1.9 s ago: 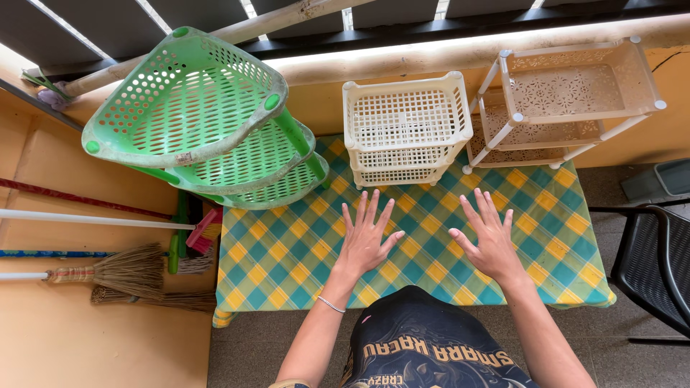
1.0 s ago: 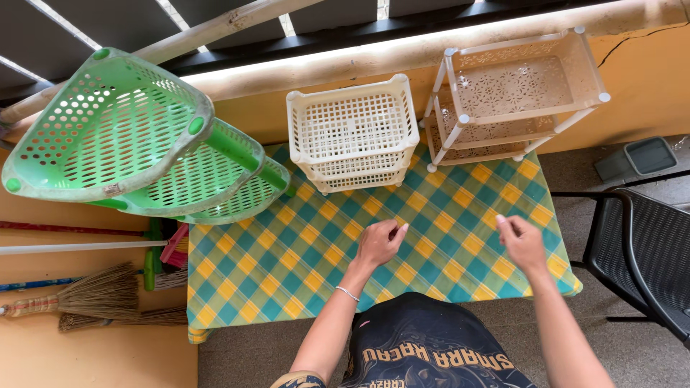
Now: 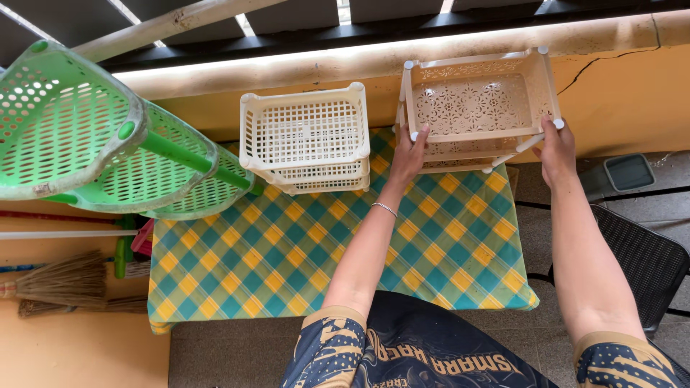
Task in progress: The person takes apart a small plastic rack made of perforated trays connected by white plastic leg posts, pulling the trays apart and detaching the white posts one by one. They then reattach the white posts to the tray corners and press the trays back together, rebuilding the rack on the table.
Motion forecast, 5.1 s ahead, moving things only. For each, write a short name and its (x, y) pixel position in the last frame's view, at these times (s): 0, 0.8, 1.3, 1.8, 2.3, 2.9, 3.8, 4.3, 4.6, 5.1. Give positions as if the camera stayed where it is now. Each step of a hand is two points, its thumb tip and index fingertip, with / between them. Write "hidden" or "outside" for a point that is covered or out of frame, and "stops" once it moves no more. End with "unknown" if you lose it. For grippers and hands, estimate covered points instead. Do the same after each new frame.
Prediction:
beige perforated tray with white corner caps: (480, 98) (447, 201) (388, 223) (359, 235) (373, 234) (372, 228) (380, 237) (382, 239) (382, 237) (374, 244)
beige tiered rack base: (461, 152) (438, 254) hidden hidden hidden hidden hidden hidden hidden (291, 240)
left hand: (426, 127)/(419, 124) (386, 229)/(382, 217) (325, 261)/(325, 245) (295, 275)/(299, 256) (291, 264)/(315, 252) (293, 186)/(309, 180) (301, 183)/(318, 191) (307, 187)/(325, 202) (300, 201)/(317, 198) (303, 270)/(324, 268)
right hand: (545, 113)/(541, 114) (520, 223)/(516, 216) (460, 246)/(456, 242) (432, 264)/(431, 256) (451, 231)/(454, 222) (295, 196)/(306, 186) (296, 216)/(308, 201) (293, 216)/(315, 205) (293, 210)/(318, 201) (310, 293)/(307, 269)

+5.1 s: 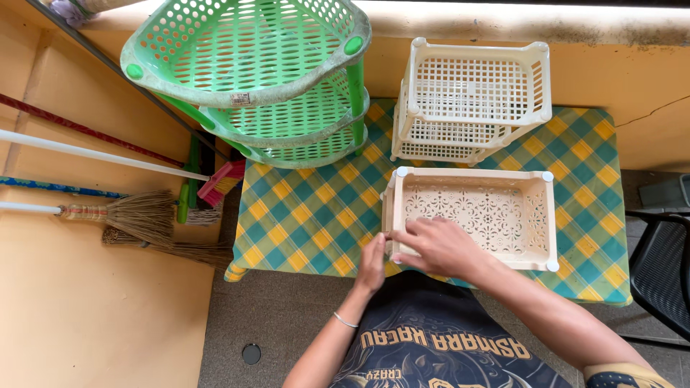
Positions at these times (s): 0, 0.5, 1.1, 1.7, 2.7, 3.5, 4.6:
beige perforated tray with white corner caps: (474, 219) (473, 216) (474, 215) (474, 217) (471, 215) (423, 200) (412, 174)
beige tiered rack base: (387, 203) (387, 208) (388, 206) (387, 208) hidden hidden (401, 228)
left hand: (379, 236)/(395, 238) (397, 243)/(403, 248) (401, 243)/(401, 245) (394, 239)/(400, 250) (446, 260)/(442, 255) (467, 252)/(500, 233) (472, 220)/(482, 213)
right hand: (397, 258)/(395, 234) (387, 265)/(396, 246) (388, 265)/(394, 243) (386, 270)/(391, 242) (538, 283)/(548, 270) (477, 247)/(480, 234) (474, 224)/(471, 217)

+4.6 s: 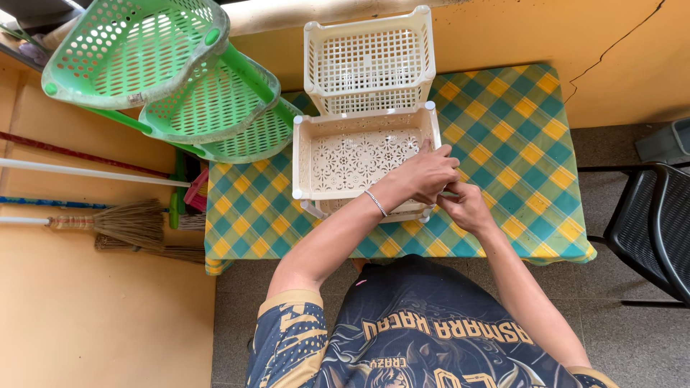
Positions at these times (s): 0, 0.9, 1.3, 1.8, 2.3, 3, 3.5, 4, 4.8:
beige perforated tray with white corner caps: (367, 155) (367, 171) (363, 178) (364, 179) (367, 179) (380, 179) (394, 177) (396, 167) (541, 185)
beige tiered rack base: (367, 209) (376, 217) (390, 219) (392, 221) hidden hidden hidden (376, 197) (376, 197)
left hand: (432, 193)/(441, 185) (440, 120)/(421, 109) (425, 132)/(422, 126) (428, 131)/(427, 119) (440, 127)/(433, 121) (301, 188)/(302, 183) (329, 198)/(323, 185) (322, 179)/(319, 160) (489, 139)/(487, 117)
right hand: (437, 196)/(435, 190) (446, 158)/(446, 144) (414, 148)/(418, 130) (428, 128)/(416, 130) (423, 145)/(427, 137) (469, 176)/(462, 176) (464, 186)/(468, 174) (476, 179)/(478, 162) (563, 260)/(575, 255)

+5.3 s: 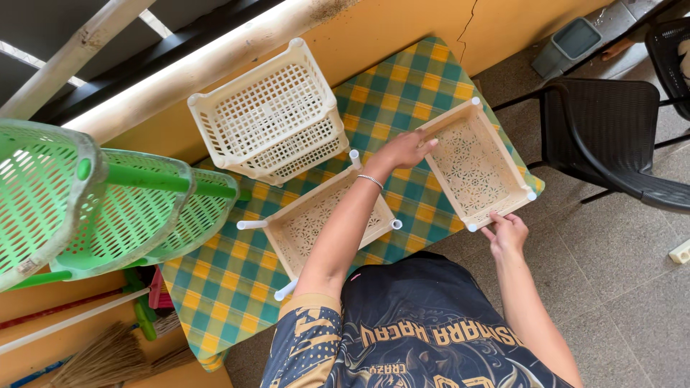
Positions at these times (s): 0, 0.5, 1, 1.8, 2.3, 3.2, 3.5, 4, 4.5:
beige perforated tray with white corner caps: (475, 165) (464, 164) (443, 161) stops
beige tiered rack base: (327, 223) (327, 223) (327, 223) (327, 223) (326, 224) (334, 222) (343, 215) (341, 223) (341, 221)
white plastic leg post: (251, 224) (251, 224) (251, 224) (251, 224) (265, 215) (228, 241) hidden hidden hidden
left hand: (438, 142)/(427, 131) (428, 162)/(425, 157) (407, 159)/(409, 149) (288, 212)/(276, 200) (306, 199)/(299, 189) (310, 195)/(304, 189) (327, 194)/(319, 191) (322, 188)/(318, 183) (321, 186)/(319, 184)
right hand: (493, 207)/(498, 205) (472, 199)/(479, 200) (504, 191)/(507, 190) (293, 203)/(287, 188) (298, 204)/(306, 198) (294, 206)/(273, 203) (313, 202)/(313, 195) (325, 190)/(324, 185) (323, 190)/(316, 181)

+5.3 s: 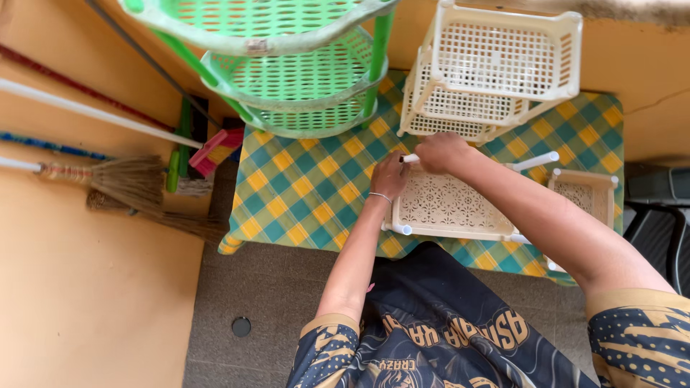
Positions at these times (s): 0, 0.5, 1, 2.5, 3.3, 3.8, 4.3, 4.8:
beige tiered rack base: (453, 203) (448, 205) (431, 201) (394, 202) (432, 201) (437, 208) (443, 212) (444, 211)
white plastic leg post: (413, 158) (454, 158) (578, 210) (481, 220) (518, 218) stops
white plastic leg post: (536, 162) (536, 162) (536, 162) (536, 162) (536, 162) (515, 171) stops
left hand: (410, 162)/(406, 155) (412, 168)/(407, 159) (392, 166)/(386, 159) (332, 202)/(328, 198) (448, 169)/(446, 161) (504, 190)/(495, 173) (519, 191)/(496, 178) (521, 192)/(501, 178)
right hand: (426, 161)/(428, 161) (452, 165)/(450, 158) (571, 210)/(573, 201) (470, 218)/(482, 218) (524, 158)/(533, 144) (506, 170)/(522, 178) (515, 180)/(529, 188) (515, 180)/(526, 172)

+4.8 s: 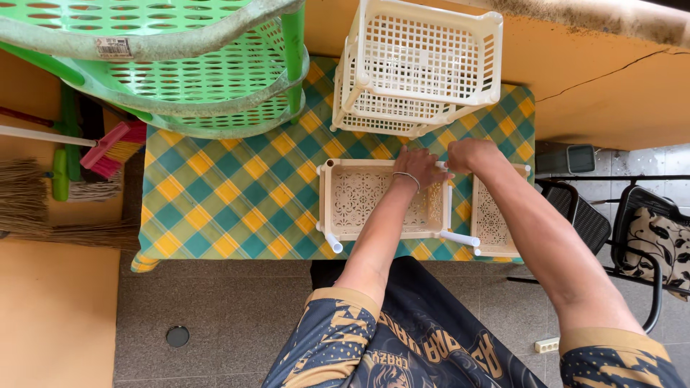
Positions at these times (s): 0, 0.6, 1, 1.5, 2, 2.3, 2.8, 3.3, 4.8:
beige tiered rack base: (383, 200) (377, 198) (371, 198) (359, 195) (356, 195) (356, 195) (350, 188) (359, 184) (360, 184)
white plastic leg post: (443, 165) (444, 164) (451, 166) (479, 190) (453, 209) (444, 207) stops
left hand: (452, 178)/(434, 164) (443, 177)/(427, 164) (438, 178)/(418, 159) (420, 181)/(411, 156) (393, 213)/(393, 201) (383, 232)/(385, 222) (388, 232)/(381, 222) (397, 230)/(394, 215) (414, 229)/(398, 223)
right hand: (447, 168)/(456, 158) (450, 169)/(455, 155) (449, 174)/(448, 166) (451, 185)/(454, 183) (431, 205)/(435, 201) (421, 201)/(432, 196) (425, 208)/(430, 197) (440, 209)/(439, 198) (426, 240)/(421, 228)

